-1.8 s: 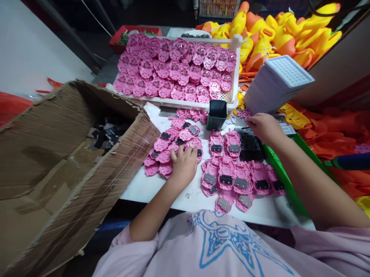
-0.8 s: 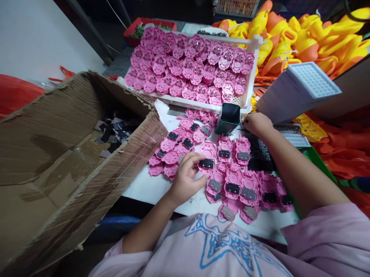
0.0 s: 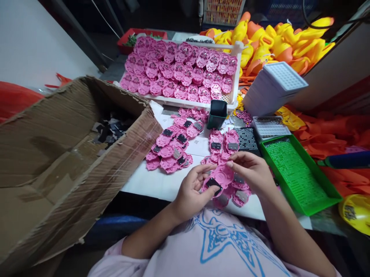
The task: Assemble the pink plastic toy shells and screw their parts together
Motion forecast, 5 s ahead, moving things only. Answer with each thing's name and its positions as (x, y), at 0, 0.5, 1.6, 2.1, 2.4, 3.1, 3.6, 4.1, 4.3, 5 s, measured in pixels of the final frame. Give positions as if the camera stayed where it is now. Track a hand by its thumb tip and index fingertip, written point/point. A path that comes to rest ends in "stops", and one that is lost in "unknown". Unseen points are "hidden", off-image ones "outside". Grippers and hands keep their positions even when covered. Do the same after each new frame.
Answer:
pink toy shell with black insert: (219, 181) (220, 183) (219, 192) (216, 197) (200, 185) (177, 171) (180, 172) (213, 184) (219, 188) (222, 195)
small pink plastic piece: hidden hidden hidden hidden hidden hidden (187, 143) (216, 166) (218, 170) (222, 180)
left hand: (217, 189)/(211, 167) (215, 191)/(213, 180) (215, 200)/(214, 183) (216, 206)/(214, 207) (202, 193)/(207, 192) (176, 174)/(184, 166) (182, 175)/(181, 162) (215, 186)/(210, 166) (225, 187)/(214, 165) (218, 180)/(222, 183)
right hand: (226, 165)/(229, 162) (230, 169)/(232, 166) (225, 177)/(230, 174) (218, 182)/(216, 170) (202, 142)/(199, 133) (196, 123)/(196, 126) (188, 147)/(189, 139) (224, 175)/(218, 170) (228, 179)/(220, 173) (225, 190)/(224, 183)

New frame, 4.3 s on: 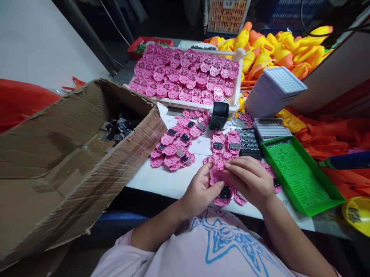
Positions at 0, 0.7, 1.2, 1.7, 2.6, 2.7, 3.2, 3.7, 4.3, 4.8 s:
pink toy shell with black insert: (221, 183) (223, 189) (220, 193) (217, 207) (211, 183) (212, 182) (228, 176) (204, 149) stops
small pink plastic piece: (220, 165) (224, 175) (219, 176) (218, 186) hidden hidden hidden hidden hidden hidden
left hand: (226, 181)/(216, 162) (220, 174)/(223, 178) (220, 177)/(220, 179) (218, 189)/(221, 192) (216, 163)/(210, 167) (219, 164)/(214, 167) (203, 158)/(202, 153) (189, 165)/(188, 150) (189, 163)/(187, 151) (179, 166)/(175, 148)
right hand: (229, 175)/(222, 168) (227, 185)/(225, 176) (228, 195)/(227, 180) (236, 212)/(231, 196) (217, 200)/(213, 194) (217, 199)/(215, 194) (232, 191)/(229, 181) (204, 156)/(203, 154) (228, 128)/(230, 130) (241, 118)/(244, 119)

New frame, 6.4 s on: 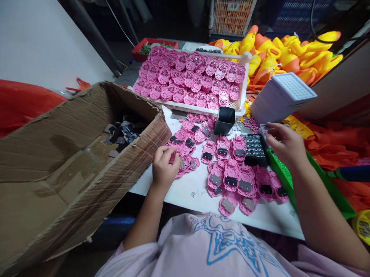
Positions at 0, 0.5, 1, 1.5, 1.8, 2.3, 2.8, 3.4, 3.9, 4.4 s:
pink toy shell with black insert: (172, 158) (191, 183) (215, 208) (208, 213) (195, 207) (159, 189) (157, 179) (215, 193) (232, 196) (229, 198)
small pink plastic piece: hidden hidden hidden hidden hidden (188, 118) (190, 118) (222, 167) (226, 175) (225, 179)
left hand: (176, 154)/(178, 150) (184, 160)/(198, 153) (216, 183)/(230, 176) (224, 197)/(227, 174) (206, 194)/(215, 173) (159, 173)/(175, 173) (156, 162)/(172, 163) (211, 173)/(212, 174) (225, 176)/(225, 176) (223, 181)/(226, 183)

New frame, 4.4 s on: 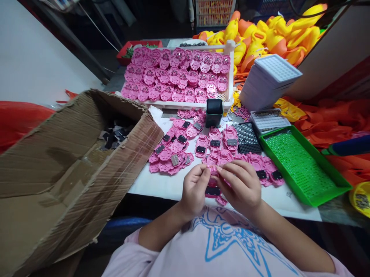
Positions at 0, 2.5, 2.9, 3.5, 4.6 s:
pink toy shell with black insert: (213, 185) (201, 146) stops
pink toy shell with gray insert: (194, 129) (189, 129) (187, 137) (176, 147) (190, 158)
left hand: (209, 170)/(214, 172) (194, 134)/(192, 125) (193, 142)/(181, 126) (161, 137)/(176, 131) (179, 142)/(196, 139)

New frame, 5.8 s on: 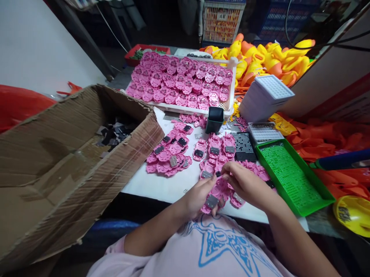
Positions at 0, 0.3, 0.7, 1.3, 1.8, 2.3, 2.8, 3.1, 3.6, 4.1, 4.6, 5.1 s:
pink toy shell with gray insert: (214, 196) (210, 202) (194, 193) (159, 179) (162, 186) (167, 189) (168, 183) (185, 180) (205, 190) (207, 195) (205, 196) (198, 196)
small pink plastic piece: hidden hidden hidden hidden hidden hidden (184, 138) (196, 161) (202, 169) (207, 178) (207, 175) (199, 172)
left hand: (217, 173)/(227, 194) (213, 179)/(219, 205) (192, 172)/(209, 187) (157, 163)/(175, 162) (161, 167)/(179, 166) (164, 170)/(181, 168) (165, 166)/(178, 160) (179, 162)/(186, 155) (199, 173)/(201, 168) (204, 177)/(205, 179) (207, 177)/(207, 177) (200, 173)/(202, 177)
right hand: (225, 175)/(223, 178) (222, 181)/(218, 185) (200, 162)/(198, 167) unknown

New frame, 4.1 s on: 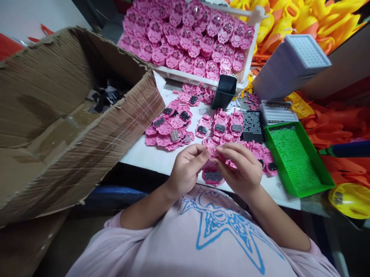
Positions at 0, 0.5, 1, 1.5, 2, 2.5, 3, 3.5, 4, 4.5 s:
pink toy shell with gray insert: (212, 169) (211, 170) (203, 169) (202, 175) (211, 172) (206, 151) (209, 123) (203, 122) stops
pink toy shell: hidden hidden hidden hidden hidden (174, 130) (174, 130) (170, 132) (168, 122) (171, 112)
small pink plastic piece: (212, 152) (212, 149) (204, 145) (205, 155) (210, 154) hidden hidden hidden hidden hidden
left hand: (209, 151)/(210, 154) (214, 150)/(212, 152) (206, 146)/(206, 152) (202, 157)/(208, 161) (210, 155)/(212, 157) (208, 130)/(202, 139) (184, 130)/(178, 117) (180, 143)/(176, 127) (181, 131)/(172, 120) (184, 119)/(178, 112)
right hand: (215, 159)/(214, 151) (216, 161)/(214, 151) (227, 177)/(222, 167) (224, 179)/(219, 173) (228, 176)/(226, 169) (205, 169)/(201, 165) (206, 135)/(207, 128) (200, 130)/(203, 122) (246, 100)/(248, 101) (246, 95)/(248, 98)

